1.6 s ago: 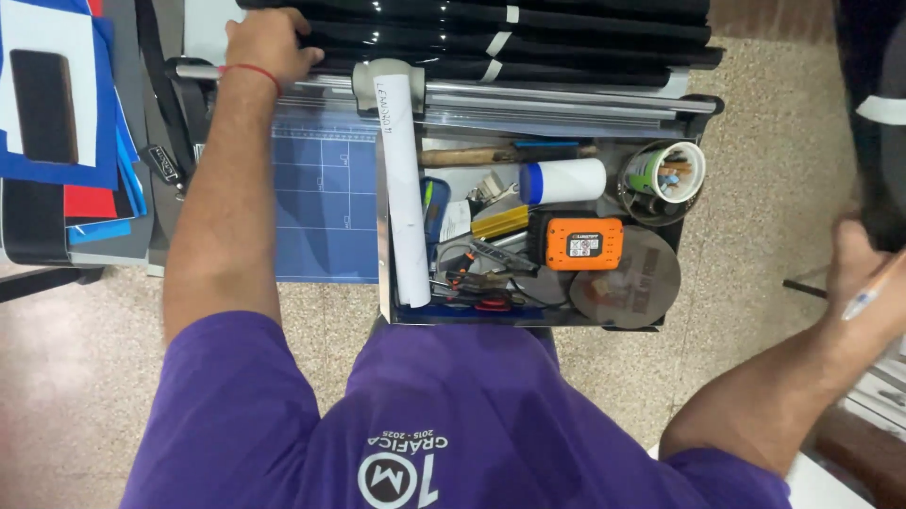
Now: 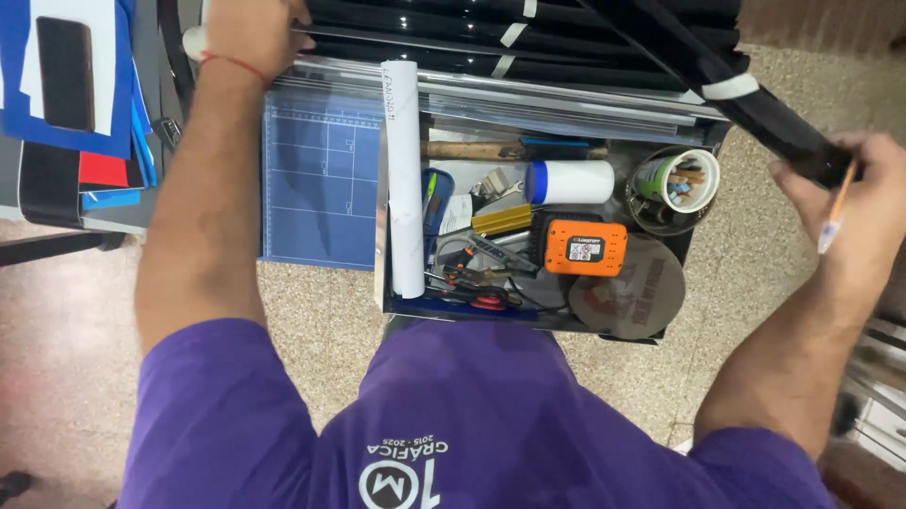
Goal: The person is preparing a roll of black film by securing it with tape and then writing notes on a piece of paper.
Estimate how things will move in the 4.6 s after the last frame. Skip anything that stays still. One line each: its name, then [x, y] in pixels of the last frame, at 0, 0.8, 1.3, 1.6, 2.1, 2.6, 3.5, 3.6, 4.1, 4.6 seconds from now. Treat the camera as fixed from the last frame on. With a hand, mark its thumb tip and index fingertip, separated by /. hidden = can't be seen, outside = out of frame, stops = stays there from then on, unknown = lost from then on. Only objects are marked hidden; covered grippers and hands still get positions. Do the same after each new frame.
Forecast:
black film roll with tape: [687, 57] [551, 58] [521, 65] [528, 72] [526, 70] [520, 58] [501, 53] [501, 53] [501, 53] hidden
orange ballpoint pen: [838, 205] [779, 83] [703, 80] [762, 87] [778, 89] [745, 92] [774, 144] [775, 174] [394, 283] [223, 377]
gray paper trimmer cutting head: [201, 41] [227, 41] stops
left hand: [308, 36]/[300, 19] [356, 54]/[347, 19] [356, 36]/[342, 11] [362, 33]/[345, 28] [387, 35]/[379, 45] [358, 7]/[344, 10] [338, 83]/[330, 79] [345, 155]/[337, 147] [372, 328]/[347, 307] [177, 460]/[143, 442]
right hand: [777, 169]/[831, 148] [739, 98]/[739, 55] [667, 101]/[658, 41] [734, 72]/[768, 55] [736, 76]/[746, 70] [700, 85]/[707, 70] [751, 94]/[742, 68] [700, 145]/[690, 122] [421, 293]/[422, 285] [197, 393]/[195, 387]

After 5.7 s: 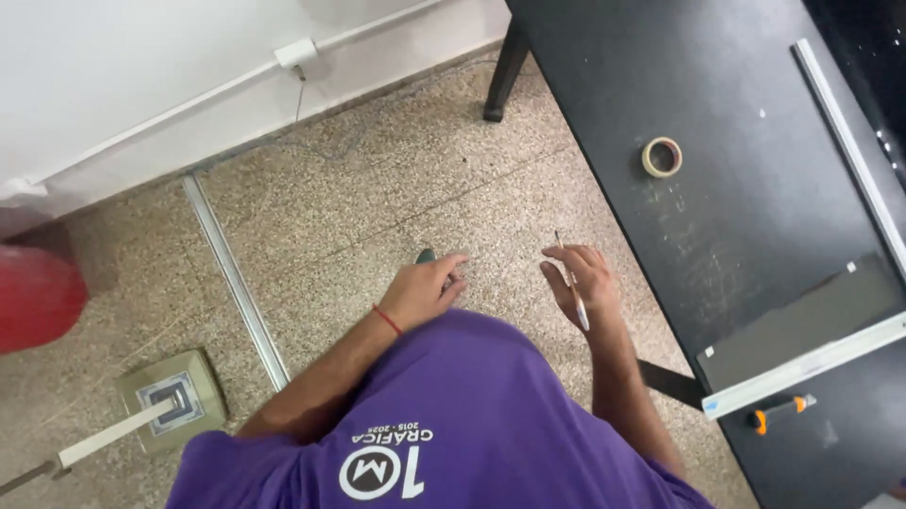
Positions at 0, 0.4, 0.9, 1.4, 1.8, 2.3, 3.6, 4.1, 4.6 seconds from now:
orange ballpoint pen: [572, 281] [585, 173] [658, 26] [599, 25] [621, 27] [655, 82] [650, 130] [644, 89] [639, 97]
white note paper with tape strip: hidden hidden hidden outside outside hidden [636, 81] [634, 86] [631, 91]
left hand: [466, 283]/[469, 259] [476, 53]/[470, 29] outside outside outside outside [592, 64]/[608, 53] [604, 68]/[627, 57] [603, 73]/[624, 52]
right hand: [544, 266]/[544, 255] [556, 160]/[559, 148] [633, 14]/outside [582, 8]/[587, 1] [605, 8]/[609, 4] [639, 65]/[649, 55] [644, 110]/[653, 115] [642, 71]/[647, 69] [626, 78]/[628, 76]

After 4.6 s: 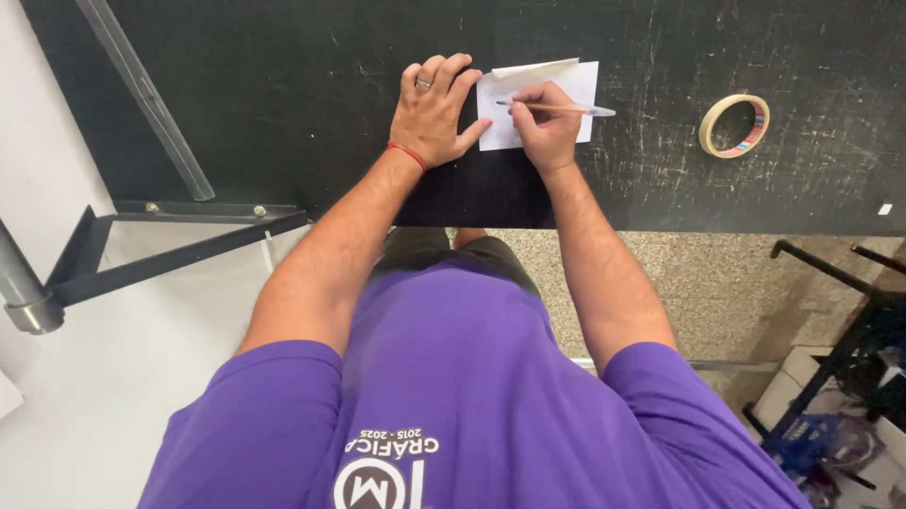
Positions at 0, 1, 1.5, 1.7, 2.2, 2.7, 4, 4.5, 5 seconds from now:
orange ballpoint pen: [556, 107] [776, 464] outside outside outside outside outside outside outside
white note paper with tape strip: [537, 105] [801, 397] [871, 502] outside outside outside outside stops
left hand: [487, 123]/[476, 77] [813, 342]/[816, 339] [902, 484]/[903, 474] outside outside outside outside stops
right hand: [515, 101]/[516, 100] [798, 443]/[791, 428] outside outside outside outside outside outside outside

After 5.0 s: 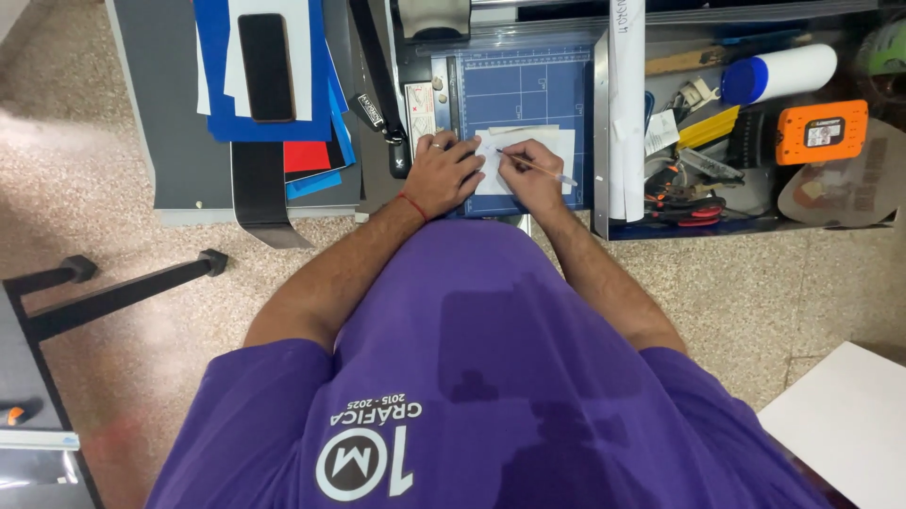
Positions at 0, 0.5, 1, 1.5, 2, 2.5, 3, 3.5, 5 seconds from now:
orange ballpoint pen: [537, 167] [531, 170] [554, 165] [544, 170] [556, 165] stops
right hand: [503, 158]/[502, 150] [502, 156]/[502, 151] [519, 154]/[520, 146] [509, 155]/[511, 151] [520, 151]/[521, 146] [527, 150]/[527, 147] stops

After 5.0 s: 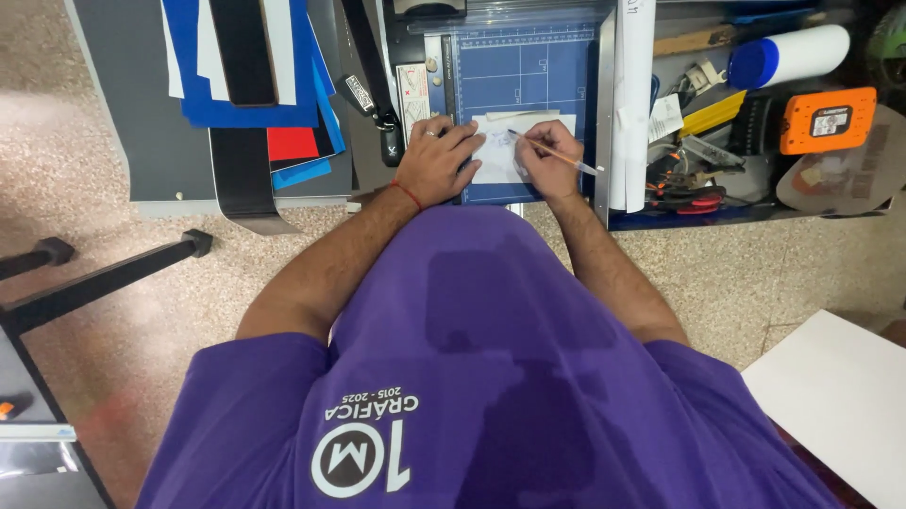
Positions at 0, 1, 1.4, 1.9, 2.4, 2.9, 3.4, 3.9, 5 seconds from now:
orange ballpoint pen: [555, 153] [539, 153] [557, 147] [543, 159] [552, 152] [560, 154] [532, 159] [540, 162] [555, 157]
right hand: [522, 137]/[527, 133] [505, 140]/[506, 135] [528, 131]/[527, 125] [513, 144]/[513, 138] [522, 139]/[519, 135] [513, 139]/[515, 135] [501, 147]/[501, 140] [508, 149]/[509, 143] [524, 140]/[524, 137]

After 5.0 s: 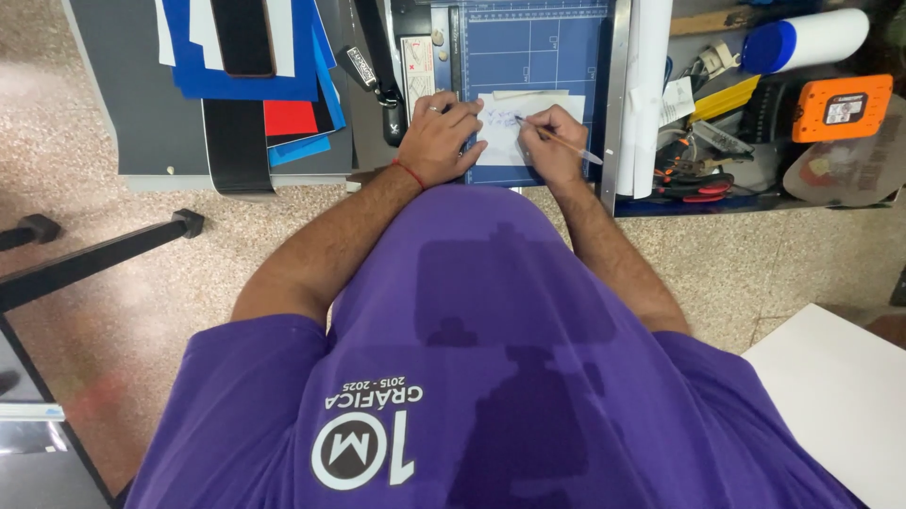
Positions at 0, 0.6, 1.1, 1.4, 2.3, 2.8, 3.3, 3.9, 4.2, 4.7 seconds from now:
orange ballpoint pen: [559, 140] [581, 130] [661, 192] [633, 189] [538, 178] [578, 184] [688, 143] [562, 154] [550, 139] [548, 140]
white note paper with tape strip: [529, 130] [529, 130] [526, 125] [526, 120] [517, 116] [506, 115] stops
left hand: [486, 141]/[476, 129] [484, 143]/[476, 129] [487, 165]/[484, 110] [484, 148]/[484, 117] [483, 128]/[495, 126] [483, 142]/[487, 111] [487, 146]/[488, 105] [487, 152]/[487, 116] stops
right hand: [528, 123]/[529, 119] [552, 114]/[559, 123] [639, 157]/[643, 159] [619, 161]/[614, 148] [515, 172]/[517, 148] [560, 156]/[569, 126] [631, 127]/[629, 118] [521, 144]/[521, 140] [509, 136]/[507, 133] [509, 136]/[506, 133]

